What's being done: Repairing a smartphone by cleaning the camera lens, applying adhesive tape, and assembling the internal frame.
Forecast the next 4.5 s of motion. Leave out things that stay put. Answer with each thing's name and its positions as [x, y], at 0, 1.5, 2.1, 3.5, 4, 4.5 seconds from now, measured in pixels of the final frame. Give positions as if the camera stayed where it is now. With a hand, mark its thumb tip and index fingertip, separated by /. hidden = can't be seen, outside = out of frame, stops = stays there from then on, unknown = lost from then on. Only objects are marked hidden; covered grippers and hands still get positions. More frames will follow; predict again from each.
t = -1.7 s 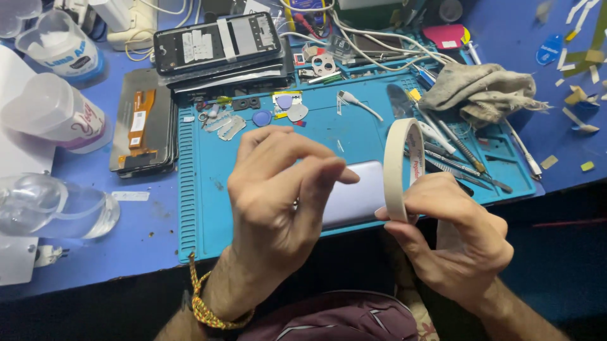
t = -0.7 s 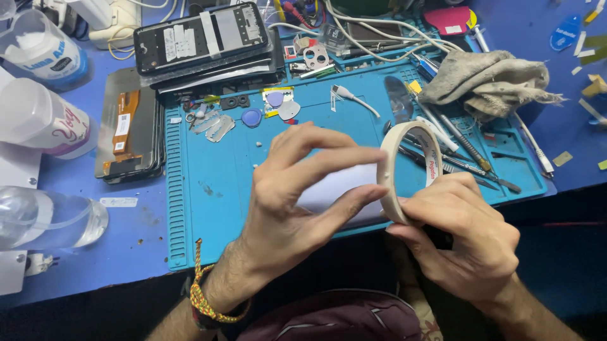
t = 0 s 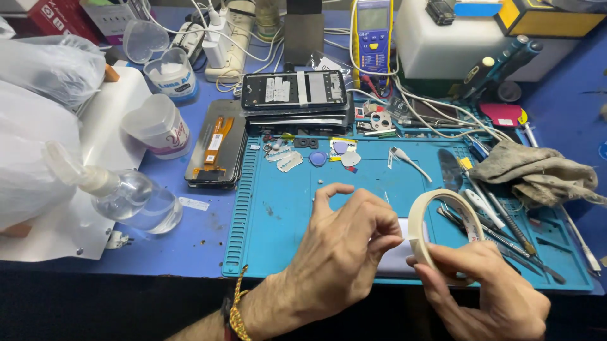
masking tape roll: [446, 237] [402, 215] [420, 200] hidden hidden hidden
small masking tape piece: hidden hidden hidden [352, 204] [332, 240] hidden
left hand: [396, 232]/[390, 231] [361, 207]/[381, 196] [363, 207]/[383, 208] [348, 214]/[321, 176] [325, 231]/[306, 205] [309, 244]/[341, 209]
right hand: [416, 254]/[427, 249] [395, 220]/[395, 226] [398, 220]/[417, 233] unknown

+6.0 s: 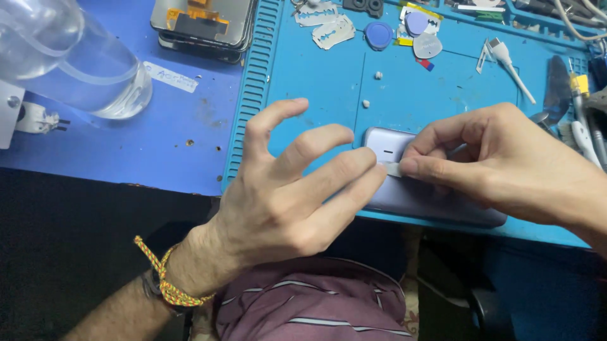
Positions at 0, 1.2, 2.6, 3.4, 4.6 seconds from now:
lavender smartphone: [432, 189] [432, 189] [432, 189] [432, 189] [419, 179]
left hand: [364, 167]/[371, 171] [367, 220]/[381, 162] [385, 223]/[373, 155] [384, 223]/[372, 169] [324, 253]/[363, 237]
right hand: [400, 160]/[407, 187] [423, 190]/[403, 168] [406, 218]/[409, 202] [461, 196]/[468, 196] [418, 222]/[439, 145]

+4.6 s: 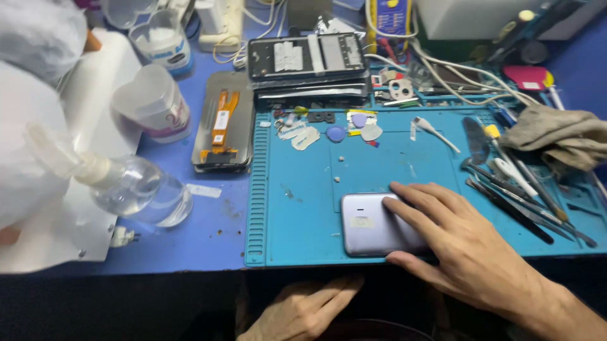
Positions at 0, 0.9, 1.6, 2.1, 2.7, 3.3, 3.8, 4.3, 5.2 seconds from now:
small masking tape piece: [362, 222] hidden [363, 105] hidden hidden hidden hidden hidden hidden
lavender smartphone: [384, 227] [401, 223] [368, 158] [256, 184] [211, 117] [198, 101] [211, 109] [220, 110] [229, 104]
right hand: [391, 260]/[385, 201] [416, 226]/[410, 207] [419, 126]/[343, 123] [279, 159]/[271, 132] [205, 72]/[204, 78] [190, 68]/[196, 72] [205, 68]/[200, 63] [380, 19]/outside [575, 113]/[557, 84]

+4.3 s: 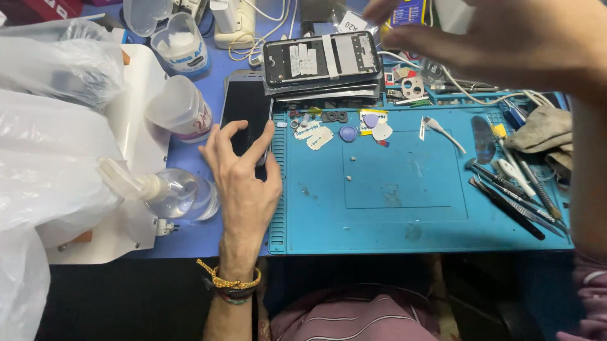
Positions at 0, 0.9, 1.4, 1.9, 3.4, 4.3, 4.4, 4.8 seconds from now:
lavender smartphone: [247, 118] [249, 109] [247, 108] [241, 107] [239, 115] stops
grey cleaning rag: [545, 133] [545, 133] [551, 135] [539, 137] [474, 285] [352, 162] [366, 263] [316, 188]
left hand: [265, 155]/[272, 123] [273, 145]/[269, 114] [269, 153]/[265, 111] [270, 142]/[258, 108] [404, 319]/[399, 241] [309, 259]/[319, 248] [307, 258]/[319, 248] [305, 263]/[311, 261]
right hand: [398, 45]/[379, 22] [578, 126]/[565, 94] [539, 138]/[525, 114] [523, 140]/[506, 118] [496, 325]/[447, 303] [353, 173]/[337, 151] [381, 278]/[398, 283] [328, 193]/[301, 179]

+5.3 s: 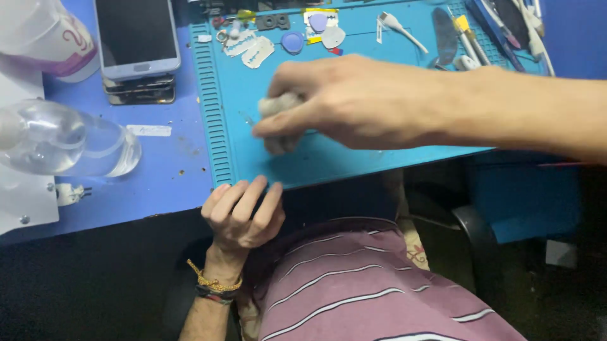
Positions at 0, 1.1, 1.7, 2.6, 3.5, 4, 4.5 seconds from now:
grey cleaning rag: [283, 121] [430, 58] [338, 99] [581, 198] hidden hidden hidden
left hand: [274, 194]/[280, 188] [277, 199]/[275, 191] [279, 203]/[274, 188] [275, 200]/[267, 191] [281, 222]/[274, 192] [282, 217]/[278, 189] [272, 201]/[278, 187]
right hand: [313, 132]/[274, 146] [435, 79]/[402, 56] [363, 105]/[331, 109] [595, 192]/[536, 192] unknown

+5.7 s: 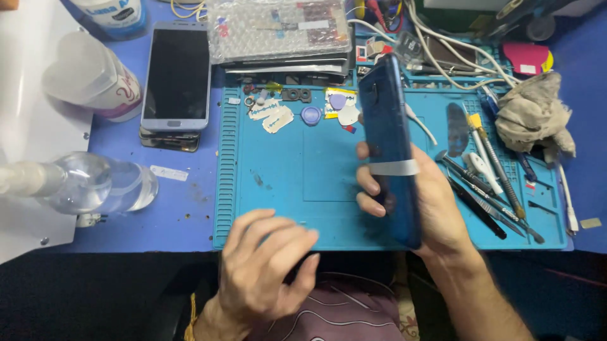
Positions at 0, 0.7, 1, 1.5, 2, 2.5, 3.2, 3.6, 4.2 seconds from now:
blue Redmi phone housing without screen: [391, 152] [405, 153] [402, 154] [411, 150] [409, 152] [378, 153] [333, 145] [342, 154] [312, 161]
long masking tape strip: [394, 168] [390, 172] [388, 172] [391, 172] [400, 181] [391, 171] [394, 161] [379, 168] [402, 156]
left hand: [312, 257]/[313, 243] [369, 161]/[350, 179] [356, 154]/[351, 177] [391, 171]/[371, 189] [414, 242]/[365, 244] [376, 161]/[362, 165] [318, 143]/[323, 123] [325, 146]/[347, 131] [300, 137]/[342, 114]
right hand: [399, 153]/[365, 128] [412, 162]/[445, 129] [403, 165]/[443, 127] [401, 166]/[436, 131] [416, 162]/[437, 132] [392, 181]/[437, 128] [418, 162]/[426, 174] [416, 170]/[421, 178] [466, 140]/[466, 156]

